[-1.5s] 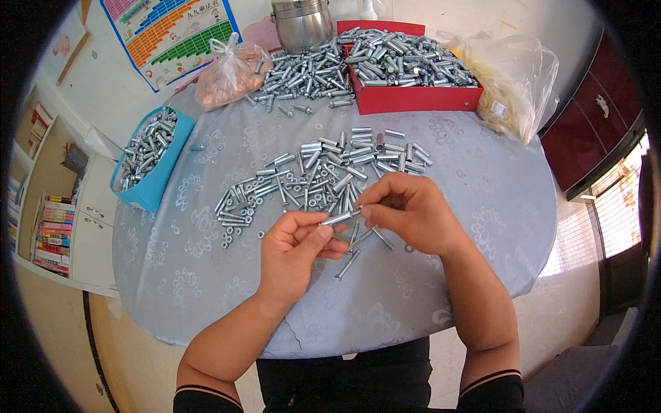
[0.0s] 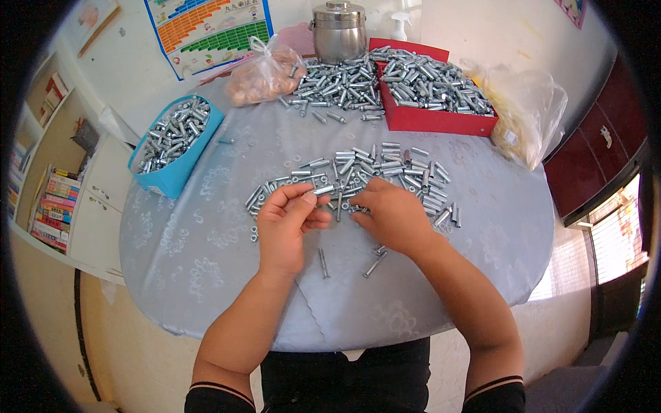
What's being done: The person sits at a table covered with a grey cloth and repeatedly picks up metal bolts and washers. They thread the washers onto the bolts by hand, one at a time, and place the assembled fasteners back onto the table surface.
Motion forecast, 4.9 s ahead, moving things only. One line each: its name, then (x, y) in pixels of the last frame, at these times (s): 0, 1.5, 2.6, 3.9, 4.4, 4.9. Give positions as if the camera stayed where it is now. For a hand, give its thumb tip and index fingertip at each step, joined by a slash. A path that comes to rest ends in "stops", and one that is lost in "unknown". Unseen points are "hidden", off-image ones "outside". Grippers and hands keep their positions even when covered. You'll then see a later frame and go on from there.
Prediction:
silver bolt with sleeve: (322, 191) (348, 205) (347, 207) hidden hidden hidden
left hand: (307, 196)/(311, 187) (335, 211)/(338, 201) (333, 212)/(336, 201) (311, 198)/(306, 181) (341, 221)/(340, 212) (378, 256)/(373, 244)
right hand: (361, 216)/(363, 209) (370, 199)/(372, 209) (368, 213)/(369, 206) (410, 167)/(393, 154) (444, 153)/(431, 157) (452, 150)/(443, 156)

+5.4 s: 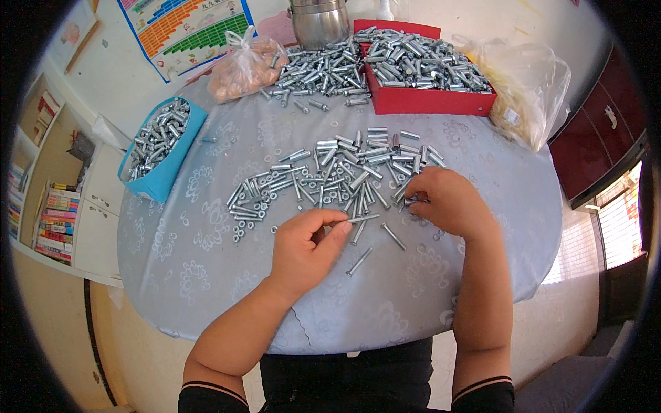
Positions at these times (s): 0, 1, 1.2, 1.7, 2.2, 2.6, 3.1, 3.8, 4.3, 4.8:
long silver bolt: (360, 219) (340, 200) (339, 201) (336, 202) (341, 206) (344, 214) (339, 211) (338, 206) (333, 204) (333, 202)
silver metal sleeve: (410, 200) (370, 185) (364, 188) (354, 193) (344, 206) (342, 214) (340, 211) (337, 206) stops
left hand: (345, 229)/(342, 221) (325, 209)/(326, 204) (325, 208)/(326, 203) (324, 209)/(327, 201) (335, 219)/(339, 200) (333, 220)/(338, 206) (331, 219)/(336, 206) (325, 213)/(332, 202) stops
right hand: (418, 206)/(415, 197) (379, 185)/(382, 173) (376, 185)/(380, 180) (370, 192)/(369, 186) (369, 207)/(364, 200) (413, 222)/(405, 214) (395, 208)/(393, 200) (368, 204)/(364, 199) (363, 200)/(356, 195) (357, 201)/(352, 192)

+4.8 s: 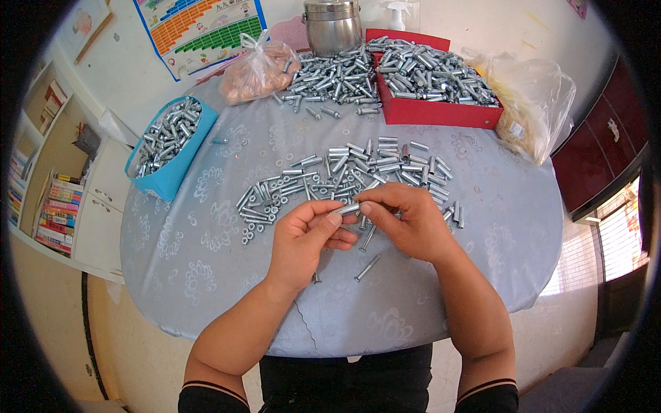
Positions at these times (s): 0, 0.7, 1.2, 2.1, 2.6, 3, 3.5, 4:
long silver bolt: (348, 209) (334, 198) (336, 200) (345, 205) (350, 207) (323, 193) (323, 192) hidden
silver metal sleeve: (346, 210) (331, 199) (334, 201) (343, 206) (348, 208) (322, 194) (322, 193) hidden
left hand: (335, 215)/(343, 205) (322, 208)/(326, 196) (322, 210)/(327, 198) unknown
right hand: (369, 208)/(364, 200) (422, 207)/(417, 200) (431, 222)/(426, 217) (377, 209)/(379, 204) (373, 211)/(372, 199) (395, 189)/(395, 182) (358, 215)/(360, 202) (366, 213)/(365, 204)

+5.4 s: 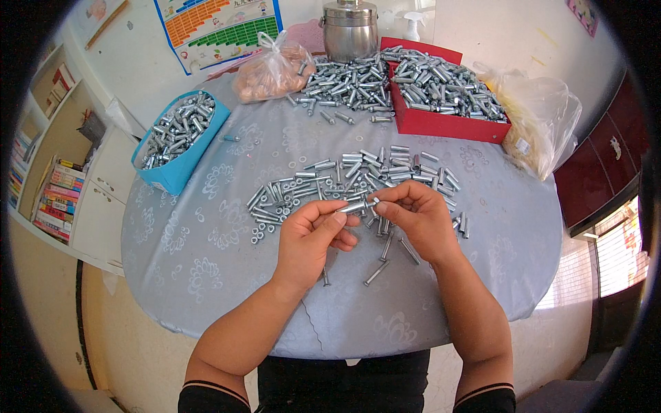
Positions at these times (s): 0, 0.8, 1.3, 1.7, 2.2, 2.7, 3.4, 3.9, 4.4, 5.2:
small hex nut: (376, 201) (374, 204) (380, 215) (380, 216) (378, 211) (376, 210) (376, 213) (375, 212) hidden hidden
right hand: (380, 207)/(379, 199) (378, 208)/(374, 200) (378, 206)/(382, 221) (377, 212)/(379, 208) (377, 213)/(378, 210) (380, 206)/(380, 209) (378, 218)/(379, 210) (376, 216)/(373, 213) (393, 229)/(387, 223) (462, 162)/(449, 154)

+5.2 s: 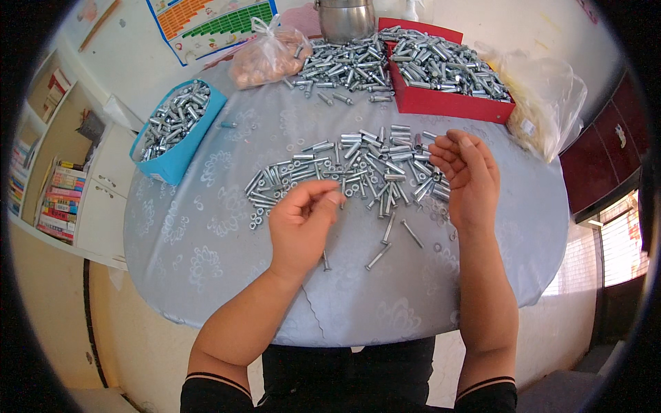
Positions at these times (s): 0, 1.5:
long silver bolt: (378, 257) (373, 216)
left hand: (340, 201)/(341, 190) (357, 227)/(354, 222)
right hand: (466, 140)/(452, 132) (431, 204)/(430, 194)

